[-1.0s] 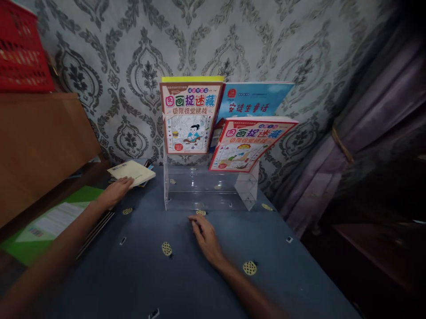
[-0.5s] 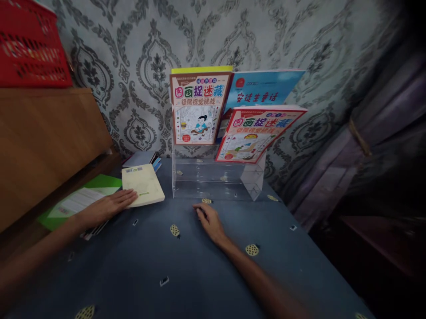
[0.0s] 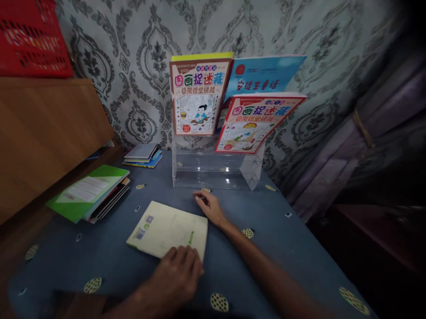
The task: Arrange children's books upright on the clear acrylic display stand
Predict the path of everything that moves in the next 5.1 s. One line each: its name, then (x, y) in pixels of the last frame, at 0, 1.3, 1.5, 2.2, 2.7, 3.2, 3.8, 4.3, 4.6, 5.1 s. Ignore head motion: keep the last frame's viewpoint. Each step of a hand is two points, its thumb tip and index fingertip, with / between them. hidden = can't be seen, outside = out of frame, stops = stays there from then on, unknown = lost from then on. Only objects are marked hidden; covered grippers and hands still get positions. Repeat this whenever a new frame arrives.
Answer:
cream and green paperback book: (169, 232) (180, 246) (180, 248) (185, 245) (185, 245) (185, 245) (185, 244) (184, 243) (181, 226) (180, 230)
left hand: (195, 266)/(198, 250) (152, 230)/(156, 218) (153, 229)/(155, 217) (185, 233)/(187, 219) (147, 244)/(149, 226) (177, 270)/(172, 241) (183, 262)/(189, 241) (185, 266)/(203, 249) (170, 239)/(183, 229) (157, 207)/(157, 213)
right hand: (196, 197)/(192, 196) (156, 256)/(154, 227) (168, 248)/(171, 218) (203, 241)/(201, 215) (207, 243)/(202, 218) (209, 245)/(204, 221) (203, 224)/(195, 217) (204, 224)/(195, 216) (217, 205)/(201, 210) (198, 212)/(191, 212)

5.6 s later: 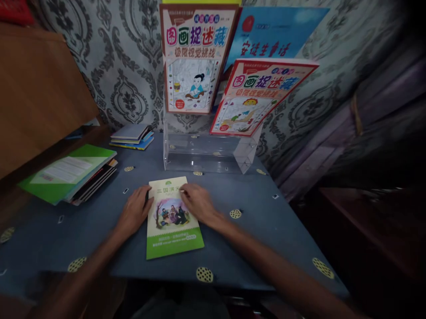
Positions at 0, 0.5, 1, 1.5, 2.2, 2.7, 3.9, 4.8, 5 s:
left hand: (152, 197)/(152, 190) (152, 200)/(151, 188) (176, 197)/(178, 185) (189, 215)/(193, 202) (185, 248)/(201, 244) (183, 203)/(185, 195) (182, 193)/(189, 189) (181, 189)/(186, 182) (181, 189)/(186, 181)
right hand: (178, 194)/(175, 193) (163, 195)/(159, 186) (186, 182)/(177, 176) (186, 183)/(177, 178) (189, 184)/(180, 179) (194, 183)/(187, 180) (198, 181)/(194, 176) (194, 184)/(188, 176) (192, 185)/(186, 176)

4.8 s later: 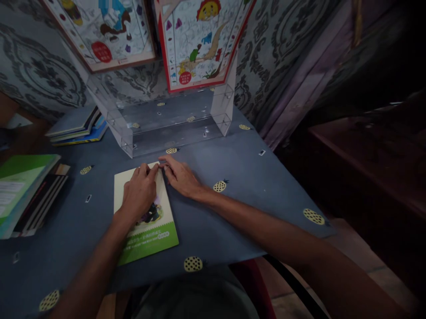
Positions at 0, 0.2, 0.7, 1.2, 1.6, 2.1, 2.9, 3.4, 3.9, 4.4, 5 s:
cream and green paperback book: (144, 211) (144, 211) (144, 211) (144, 211) (144, 211) (144, 211) (144, 211) (144, 211) (140, 209) (154, 206) (137, 188)
left hand: (151, 178)/(158, 167) (151, 178)/(157, 166) (145, 179)/(141, 171) (141, 182)/(134, 174) (145, 184)/(158, 173) (150, 202)/(168, 196) (152, 242)/(177, 240) (124, 241)/(139, 233) (113, 204)/(106, 188) (131, 193)/(132, 181) (97, 166)/(109, 167)
right hand: (165, 168)/(156, 160) (163, 170)/(153, 162) (161, 173)/(153, 168) (163, 169)/(154, 167) (162, 169)/(153, 167) (158, 173)/(153, 169) (154, 183)/(152, 170) (152, 189)/(150, 175) (145, 207)/(146, 176) (150, 182)/(154, 159) (142, 189)/(144, 170)

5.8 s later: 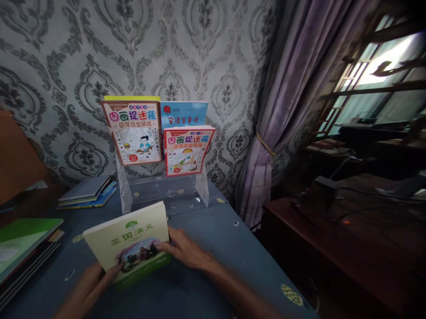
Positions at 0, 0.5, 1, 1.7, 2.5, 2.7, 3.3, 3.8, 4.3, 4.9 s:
cream and green paperback book: (133, 246) (158, 223) (163, 218) (188, 143) (191, 146) (190, 145) (183, 151) stops
left hand: (119, 263)/(121, 257) (144, 233)/(138, 240) (149, 226)/(145, 231) (168, 152)/(165, 155) (173, 154)/(170, 156) (174, 152)/(173, 151) (170, 158)/(164, 161) (173, 152)/(162, 153) (169, 151)/(162, 154) (169, 152)/(165, 157)
right hand: (155, 247)/(150, 236) (173, 227)/(167, 226) (181, 219)/(176, 214) (204, 145)/(201, 140) (205, 149)/(201, 145) (205, 148)/(202, 147) (199, 153)/(199, 151) (200, 155)/(199, 152) (200, 156)/(199, 156) (204, 156)/(202, 151)

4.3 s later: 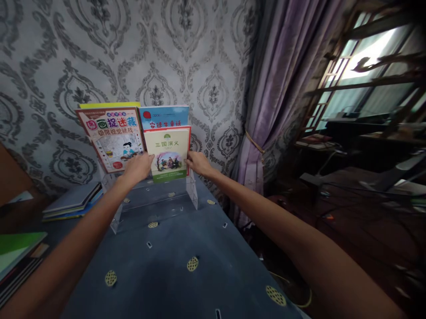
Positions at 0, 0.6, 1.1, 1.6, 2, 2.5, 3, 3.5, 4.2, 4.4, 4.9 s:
left hand: (152, 157)/(147, 160) (152, 158)/(151, 163) (153, 162)/(154, 166) (154, 161)/(152, 166) (151, 174)/(150, 172) (151, 170)/(150, 157) (152, 169)/(152, 155) (156, 169)/(153, 155) (159, 173)/(152, 156) stops
right hand: (186, 160)/(186, 160) (190, 159)/(188, 154) (188, 161)/(184, 149) (189, 163)/(190, 151) (192, 191)/(194, 181) (187, 161)/(192, 152) (184, 154)/(186, 147) (184, 156)/(185, 149) stops

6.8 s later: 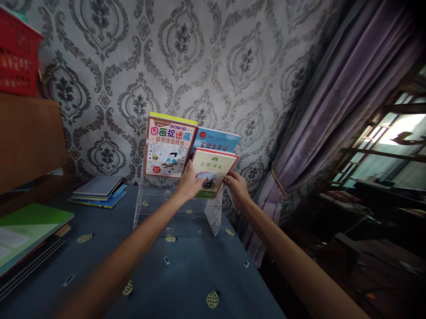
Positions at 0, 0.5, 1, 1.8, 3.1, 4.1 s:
right hand: (223, 176)/(223, 171) (223, 179)/(221, 174) (223, 181)/(219, 176) (225, 173)/(224, 165) (232, 153)/(226, 164) (225, 188)/(224, 183)

